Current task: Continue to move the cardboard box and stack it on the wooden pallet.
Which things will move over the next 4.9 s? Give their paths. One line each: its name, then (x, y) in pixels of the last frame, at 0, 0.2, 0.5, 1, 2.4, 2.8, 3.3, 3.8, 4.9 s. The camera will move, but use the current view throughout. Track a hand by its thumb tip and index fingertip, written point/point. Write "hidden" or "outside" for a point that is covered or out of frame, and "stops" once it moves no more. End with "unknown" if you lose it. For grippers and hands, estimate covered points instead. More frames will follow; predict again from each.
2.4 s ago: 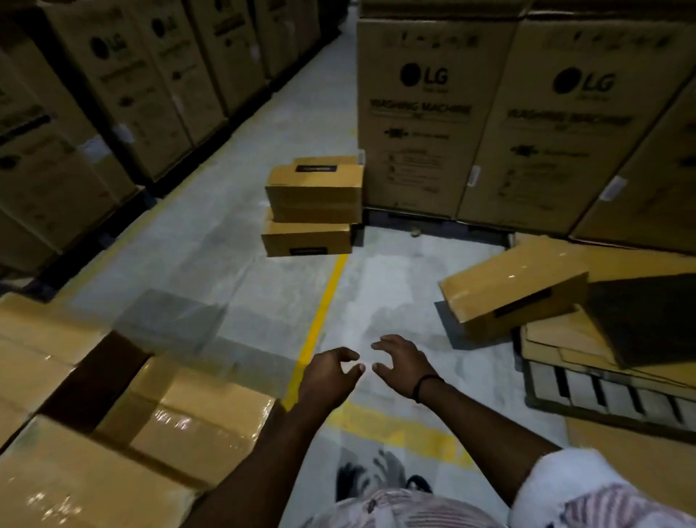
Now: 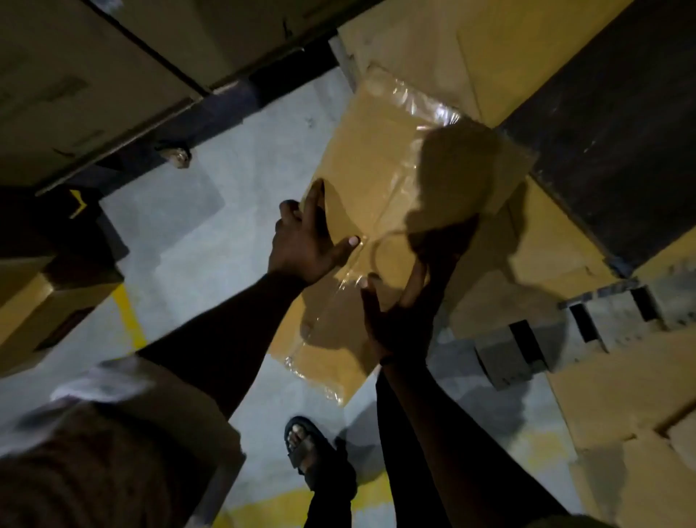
brown taped cardboard box: (391, 229) (304, 259) hidden hidden hidden hidden hidden outside outside
left hand: (359, 240)/(316, 185) (302, 262)/(235, 193) outside unknown

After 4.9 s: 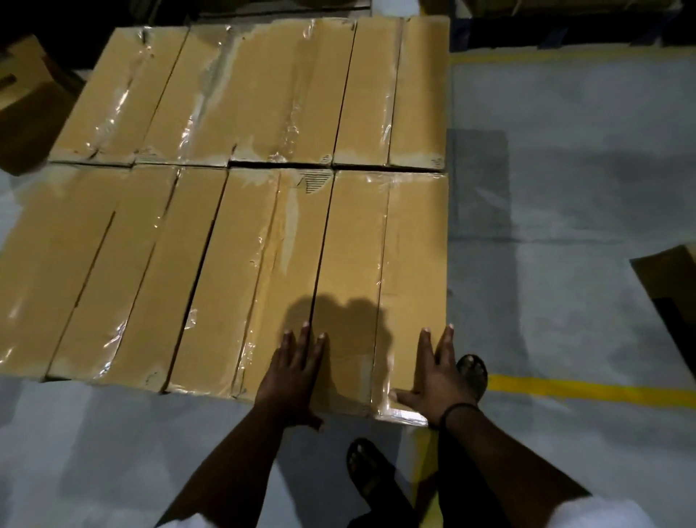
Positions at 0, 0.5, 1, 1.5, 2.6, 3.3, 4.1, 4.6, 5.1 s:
left hand: (333, 423)/(320, 333) (338, 385)/(316, 336) (338, 385)/(319, 340) (333, 385)/(319, 340) (327, 382)/(317, 341) (336, 384)/(316, 339) outside outside outside
right hand: (391, 391)/(428, 327) (378, 371)/(428, 332) (419, 359)/(449, 339) (442, 362)/(430, 357) (442, 354)/(432, 349) (432, 416)/(440, 395) outside outside outside

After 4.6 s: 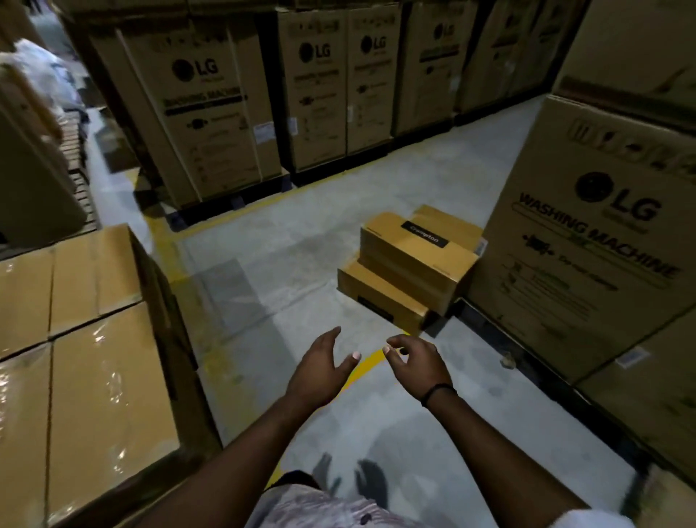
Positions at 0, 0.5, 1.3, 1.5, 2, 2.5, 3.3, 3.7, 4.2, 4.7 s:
Crompton cardboard box with scuffed tape seam: (416, 259) (416, 259) (416, 259) (416, 259) (407, 281) (392, 307) (392, 314) (367, 280) (316, 270) (287, 304)
left hand: (357, 349)/(337, 324) (392, 296)/(375, 279) (403, 225)/(391, 228) (405, 238)/(394, 238) (422, 230)/(410, 233) (410, 237)/(386, 248) (379, 249)/(363, 251) (367, 202)/(338, 205) (337, 187)/(295, 183) (325, 216)/(272, 222)
right hand: (386, 347)/(387, 342) (421, 300)/(421, 298) (431, 234)/(433, 237) (431, 238)/(434, 241) (430, 231)/(431, 230) (414, 233)/(418, 237) (391, 249)/(393, 242) (370, 206)/(370, 199) (342, 189)/(337, 179) (334, 214)/(319, 205)

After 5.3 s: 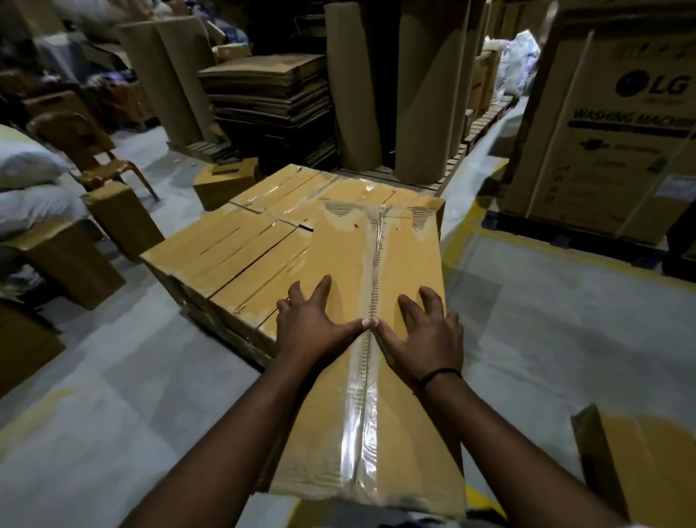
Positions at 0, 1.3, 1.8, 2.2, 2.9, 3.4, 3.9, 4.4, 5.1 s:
Crompton cardboard box with scuffed tape seam: (370, 343) (308, 259) (304, 259) (302, 260) (304, 261) (305, 260) (315, 263) (321, 263) (319, 269)
left hand: (372, 319)/(324, 273) (289, 247)/(293, 231) (253, 292)/(271, 265) (248, 299)/(261, 275) (245, 299)/(259, 278) (266, 288)/(276, 269) (314, 277)/(325, 261) (367, 250)/(370, 240) (386, 232)/(395, 217)
right hand: (378, 319)/(403, 297) (317, 249)/(336, 247) (284, 307)/(317, 292) (280, 316)/(315, 298) (288, 323)/(307, 304) (297, 299)/(318, 300) (334, 285)/(324, 292) (371, 275)/(362, 290) (377, 270)/(374, 280)

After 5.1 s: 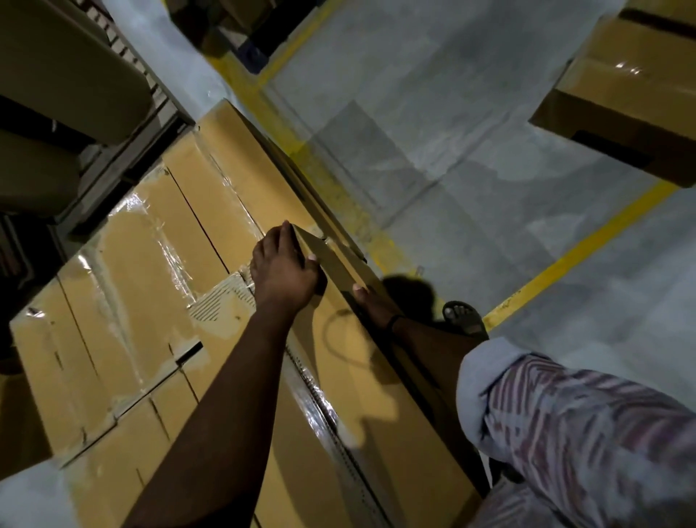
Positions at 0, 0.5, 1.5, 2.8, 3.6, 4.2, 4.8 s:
Crompton cardboard box with scuffed tape seam: (321, 392) (317, 387) (323, 367) (336, 382) (339, 379) stops
left hand: (312, 253)/(283, 219) (308, 247)/(277, 214) (351, 408)/(312, 379) outside outside outside outside
right hand: (350, 284)/(353, 289) (350, 276)/(351, 283) (350, 372)/(343, 323) outside outside/(482, 516) outside/(474, 515) outside

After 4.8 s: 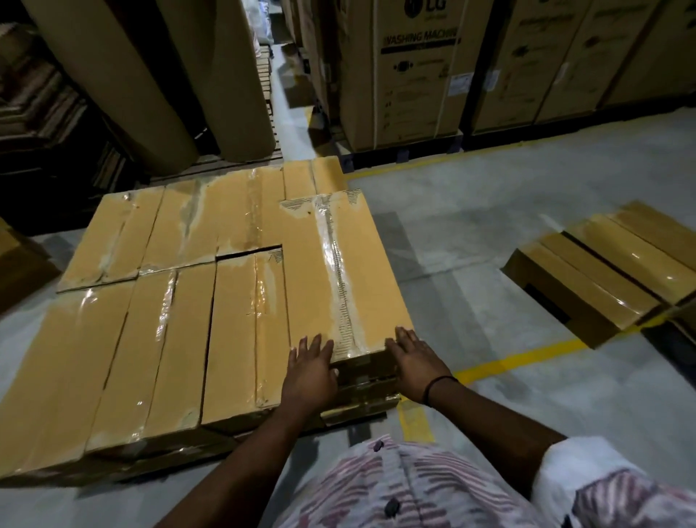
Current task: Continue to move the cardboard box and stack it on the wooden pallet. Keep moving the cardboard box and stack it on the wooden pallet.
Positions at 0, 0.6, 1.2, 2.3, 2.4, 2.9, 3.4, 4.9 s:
brown cardboard box with clear tape: (580, 288) (580, 288) (580, 288) (580, 288) (580, 288) (580, 288) (565, 280) (586, 172)
left hand: (334, 369)/(330, 335) (408, 353)/(404, 318) (583, 307)/(573, 273) (609, 223)/(588, 212) (609, 218)/(584, 209) (611, 241)/(587, 239) (569, 285)/(552, 282) (627, 154)/(589, 140)
right hand: (399, 364)/(389, 332) (440, 360)/(441, 328) (632, 318)/(642, 296) (690, 231)/outside (679, 228)/(688, 221) (646, 232)/(641, 224) (594, 265)/(589, 250) (622, 149)/(604, 135)

